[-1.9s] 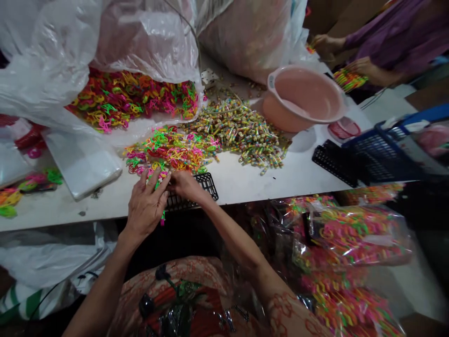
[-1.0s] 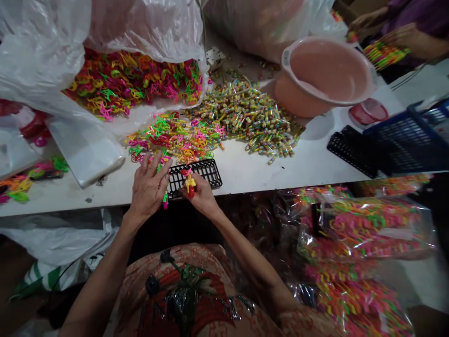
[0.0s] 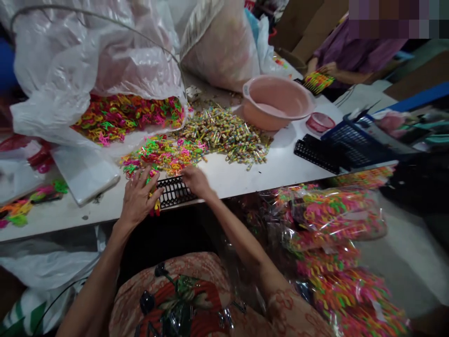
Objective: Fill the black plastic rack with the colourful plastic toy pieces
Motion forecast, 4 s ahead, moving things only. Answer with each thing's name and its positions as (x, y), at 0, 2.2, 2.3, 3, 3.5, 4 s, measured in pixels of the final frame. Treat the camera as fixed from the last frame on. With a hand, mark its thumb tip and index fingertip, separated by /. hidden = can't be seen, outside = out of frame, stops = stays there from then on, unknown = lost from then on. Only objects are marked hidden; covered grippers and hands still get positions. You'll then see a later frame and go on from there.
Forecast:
left hand: (160, 189)/(160, 174) (160, 188)/(165, 174) (155, 186)/(160, 172) (147, 189)/(154, 174) (157, 188)/(163, 177) (163, 188)/(163, 175)

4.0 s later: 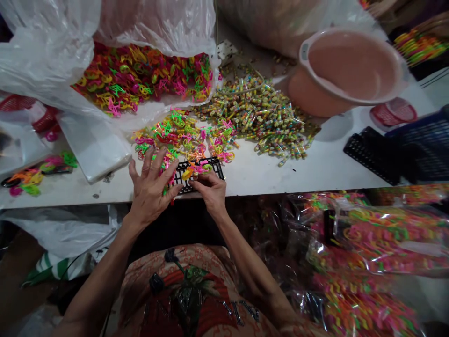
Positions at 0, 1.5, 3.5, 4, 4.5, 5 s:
pink and yellow-orange toy piece: (196, 170) (171, 200) (174, 194) (168, 195) stops
magenta and yellow toy piece: hidden (214, 139) (178, 166) (179, 174) stops
left hand: (180, 180)/(182, 163) (171, 185)/(179, 171) (172, 177)/(178, 154) (172, 169)/(178, 149) (175, 157)/(182, 155) (173, 153)/(184, 147)
right hand: (189, 179)/(193, 180) (216, 147)/(209, 146) (178, 167)/(174, 169) (182, 172)/(178, 173) (183, 173)/(177, 172) (180, 171)/(177, 172)

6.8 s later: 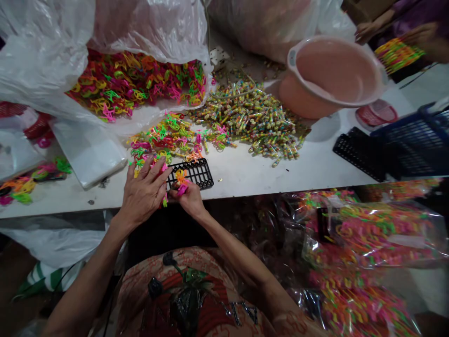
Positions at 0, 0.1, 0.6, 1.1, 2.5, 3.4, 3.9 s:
orange and pink toy piece: (182, 182) (178, 185) (166, 194) (171, 187) hidden hidden hidden
pink and orange-yellow toy piece: hidden hidden hidden hidden (176, 189) (168, 200) (167, 202)
green and pink toy piece: hidden hidden hidden hidden (219, 135) (220, 126) (218, 160)
left hand: (164, 182)/(173, 169) (164, 183)/(173, 168) (165, 184)/(175, 173) (172, 190)/(174, 170) (173, 180)/(175, 162) (170, 184)/(174, 167) (169, 183)/(173, 165)
right hand: (170, 189)/(174, 193) (173, 190)/(174, 193) (171, 196)/(168, 193) (170, 194)/(168, 195) (172, 192)/(171, 193) (213, 137)/(208, 136) (218, 166)/(219, 165)

